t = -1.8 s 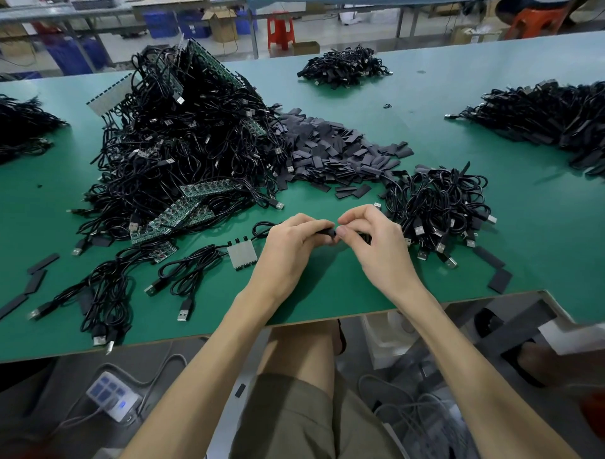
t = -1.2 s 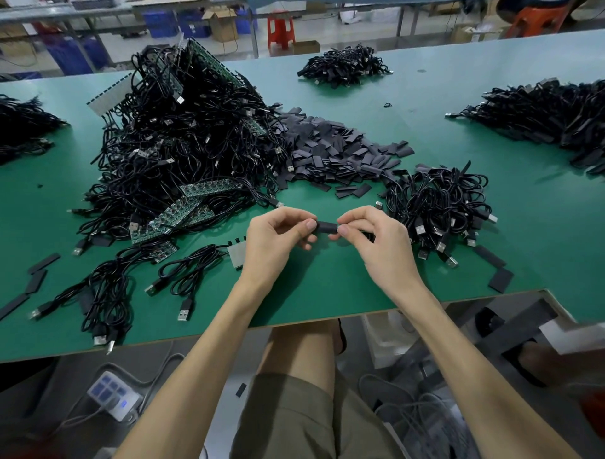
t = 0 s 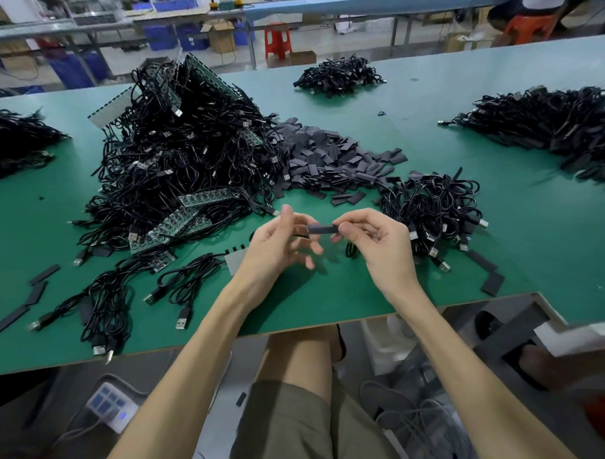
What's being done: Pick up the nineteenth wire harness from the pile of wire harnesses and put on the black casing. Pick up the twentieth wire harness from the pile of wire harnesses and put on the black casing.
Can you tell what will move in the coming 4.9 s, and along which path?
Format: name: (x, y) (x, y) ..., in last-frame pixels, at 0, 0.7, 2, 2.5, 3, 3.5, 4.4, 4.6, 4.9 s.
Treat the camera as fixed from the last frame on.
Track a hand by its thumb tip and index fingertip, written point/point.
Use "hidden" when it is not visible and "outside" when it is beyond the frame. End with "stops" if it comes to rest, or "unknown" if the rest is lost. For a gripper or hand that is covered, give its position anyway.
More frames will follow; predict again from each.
black USB wire harness: (352, 246) (340, 222) hidden hidden hidden hidden hidden hidden hidden
black USB wire harness: (262, 236) (262, 236) (289, 233) (317, 223) (326, 220) stops
black USB wire harness: (191, 285) (191, 285) (187, 285) (217, 293) (249, 302) (282, 310) (296, 305) (298, 308) (307, 283)
black USB wire harness: (176, 277) (176, 277) (173, 279) (214, 269) (240, 264) (239, 266) (242, 275) (244, 276) (238, 284)
left hand: (295, 210)/(315, 231) (341, 237)/(344, 222) (287, 237)/(275, 215) (301, 257)/(295, 243) (318, 249)/(312, 245) (324, 248)/(318, 245) (325, 244)/(321, 242) (325, 244)/(322, 243) (314, 242)/(312, 240)
right hand: (341, 226)/(338, 223) (371, 209)/(359, 207) (332, 243)/(326, 237) (323, 246)/(320, 238) (324, 253)/(324, 249) (326, 255)/(332, 252) (327, 248)/(335, 250) (330, 247)/(336, 250) (333, 236)/(339, 238)

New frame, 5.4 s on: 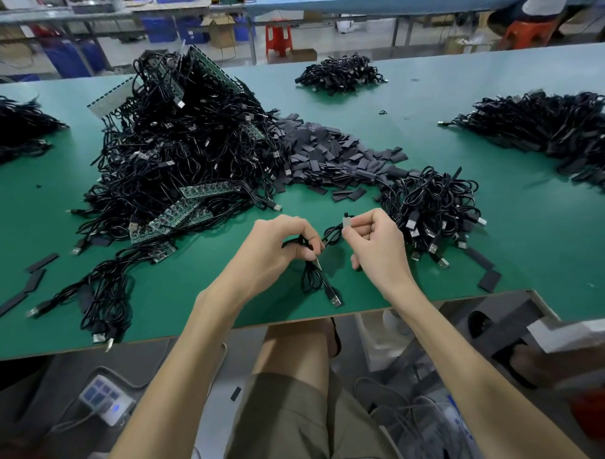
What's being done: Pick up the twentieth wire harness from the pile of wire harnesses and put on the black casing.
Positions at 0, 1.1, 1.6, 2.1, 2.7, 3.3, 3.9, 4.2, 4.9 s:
black USB wire harness: (333, 234) (317, 236) (313, 237) (315, 223) (297, 229) (317, 232) (307, 236) (308, 243) (337, 226)
black USB wire harness: (313, 275) (345, 292) hidden hidden hidden (305, 243) (313, 246) (318, 260) (317, 235)
black USB wire harness: hidden (278, 265) (276, 266) (286, 260) (298, 254) (298, 255) (299, 257) (300, 257) (297, 243)
left hand: (305, 256)/(315, 253) (341, 278)/(345, 278) (327, 264)/(334, 264) (308, 256)/(314, 255) (302, 255)/(308, 241) (290, 243)/(294, 228) (314, 251)/(308, 231) (313, 266)/(309, 249) (317, 248)/(296, 238)
right hand: (346, 222)/(353, 229) (335, 224)/(340, 221) (332, 230)/(336, 228) (338, 231)/(348, 201) (322, 243)/(321, 232) (344, 225)/(338, 226) (327, 238)/(324, 230) (321, 242)/(319, 239) (356, 212)/(354, 217)

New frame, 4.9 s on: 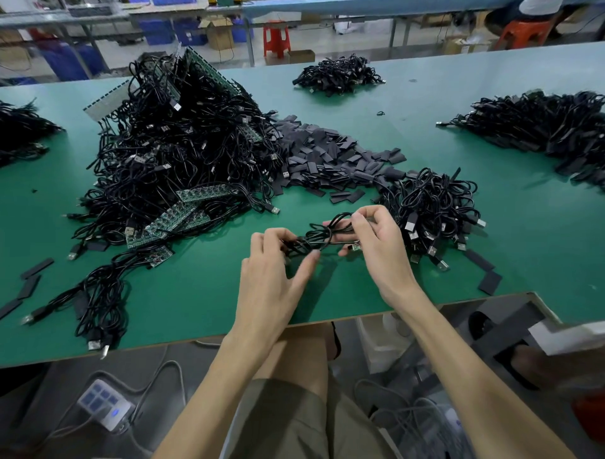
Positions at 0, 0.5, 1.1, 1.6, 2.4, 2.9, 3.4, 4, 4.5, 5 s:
black USB wire harness: (336, 229) (346, 215) (327, 225) (313, 196) (261, 209) (337, 227) (343, 231) (350, 288) (367, 289) (365, 284)
black USB wire harness: (315, 238) (330, 246) (310, 236) (322, 231) (261, 228) (235, 236) stops
black USB wire harness: (295, 247) (270, 233) (230, 210) hidden hidden (227, 243) stops
left hand: (315, 252)/(294, 241) (260, 241)/(264, 226) (216, 215)/(220, 208) (290, 198)/(298, 195) (241, 209)/(249, 205) (313, 213)/(318, 217) (301, 221)/(296, 209) (323, 225)/(325, 219) (355, 198)/(348, 193) (340, 185)/(343, 194)
right hand: (355, 214)/(352, 219) (370, 206)/(366, 210) (341, 220)/(341, 227) (297, 269)/(284, 243) (318, 239)/(318, 218) (334, 227)/(331, 234) (338, 230)/(337, 233) (328, 233)/(326, 247) (363, 221)/(354, 238) (373, 217)/(360, 233)

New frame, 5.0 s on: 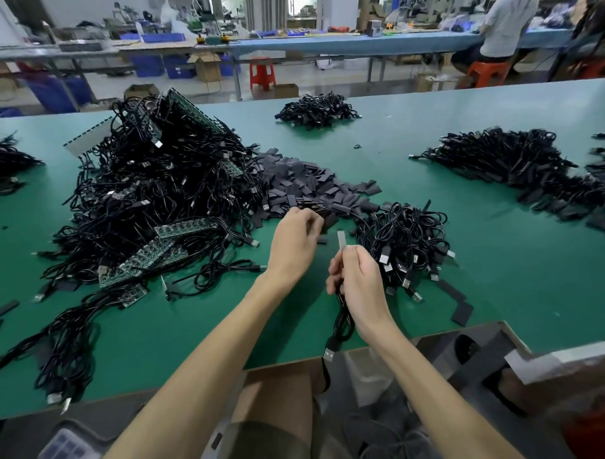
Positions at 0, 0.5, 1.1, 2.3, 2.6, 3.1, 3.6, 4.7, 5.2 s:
black USB wire harness: (343, 317) (339, 316) (341, 319) (346, 325) (347, 328) (347, 329) (345, 328) (337, 321) (332, 324)
flat black casing sleeve: (327, 221) (318, 232) (305, 246) (296, 243) (296, 245) (300, 245) (303, 249) (296, 253) (298, 252)
left hand: (317, 218)/(320, 226) (315, 258)/(323, 267) (303, 247)/(311, 248) (294, 247)/(299, 238) (294, 246)/(298, 239) (297, 246)/(300, 231) (302, 246)/(304, 232) (298, 250)/(305, 246) (298, 248)/(308, 249)
right hand: (349, 249)/(336, 266) (332, 253)/(323, 271) (328, 252)/(319, 272) (318, 259)/(315, 285) (314, 261)/(314, 287) (315, 260)/(315, 287) (316, 257)/(313, 284) (311, 268)/(306, 279) (308, 268)/(306, 282)

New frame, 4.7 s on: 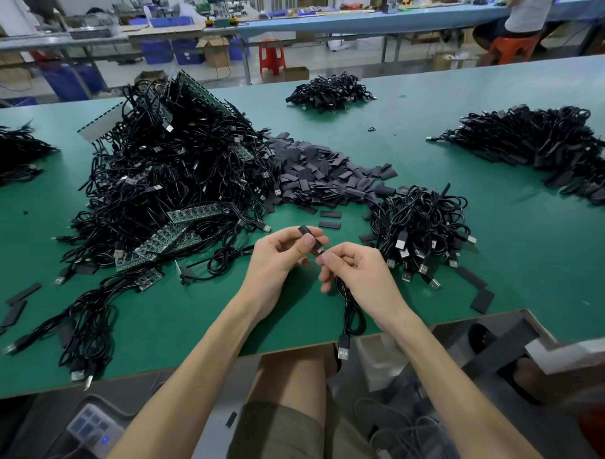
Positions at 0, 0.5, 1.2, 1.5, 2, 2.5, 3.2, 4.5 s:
black USB wire harness: (351, 308) (346, 310) (344, 311) (346, 313) (348, 320) (348, 318) (347, 317) (309, 254)
left hand: (312, 236)/(319, 232) (312, 234)/(322, 234) (312, 234)/(317, 225) (307, 228)/(317, 228) (312, 232)/(317, 240) (311, 235)/(320, 239) (315, 240)/(324, 241) (325, 199)/(328, 202)
right hand: (325, 254)/(320, 265) (322, 254)/(319, 269) (323, 249)/(315, 268) (322, 249)/(318, 274) (319, 257)/(318, 282) (322, 251)/(318, 277) (321, 255)/(318, 276) (324, 236)/(315, 246)

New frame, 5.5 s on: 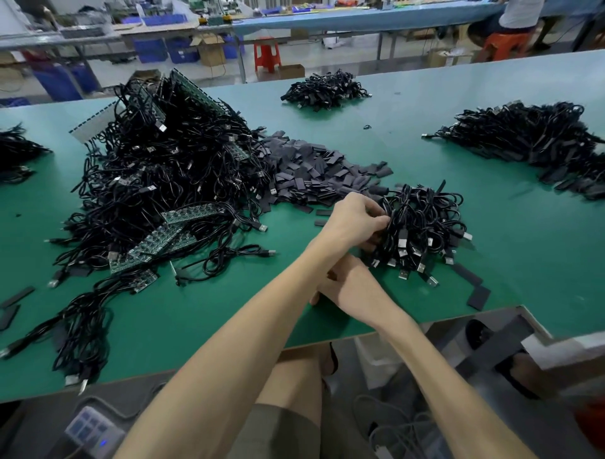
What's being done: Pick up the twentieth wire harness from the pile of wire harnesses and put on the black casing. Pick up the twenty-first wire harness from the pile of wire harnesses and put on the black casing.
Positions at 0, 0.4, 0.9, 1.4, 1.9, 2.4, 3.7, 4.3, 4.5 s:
black USB wire harness: (221, 258) (221, 258) (262, 253) (299, 243) (309, 242) (306, 242) (304, 243) (306, 239) (314, 246)
black USB wire harness: (214, 265) (214, 265) (186, 277) (296, 255) (301, 258) (292, 244) (296, 255) (293, 253) (289, 258)
left hand: (382, 219)/(382, 221) (379, 217)/(377, 216) (263, 257)/(258, 242) (299, 203)/(290, 207) (301, 235)/(303, 236) (303, 267)/(302, 265) (299, 273)/(290, 277) (290, 257)/(283, 268) (263, 247)/(261, 264)
right hand: (314, 282)/(310, 292) (309, 275)/(308, 292) (305, 263)/(302, 265) (308, 249)/(311, 239) (313, 254)/(322, 243) (316, 251)/(316, 234) (307, 276)/(315, 275) (309, 258)/(318, 263) (338, 231)/(344, 239)

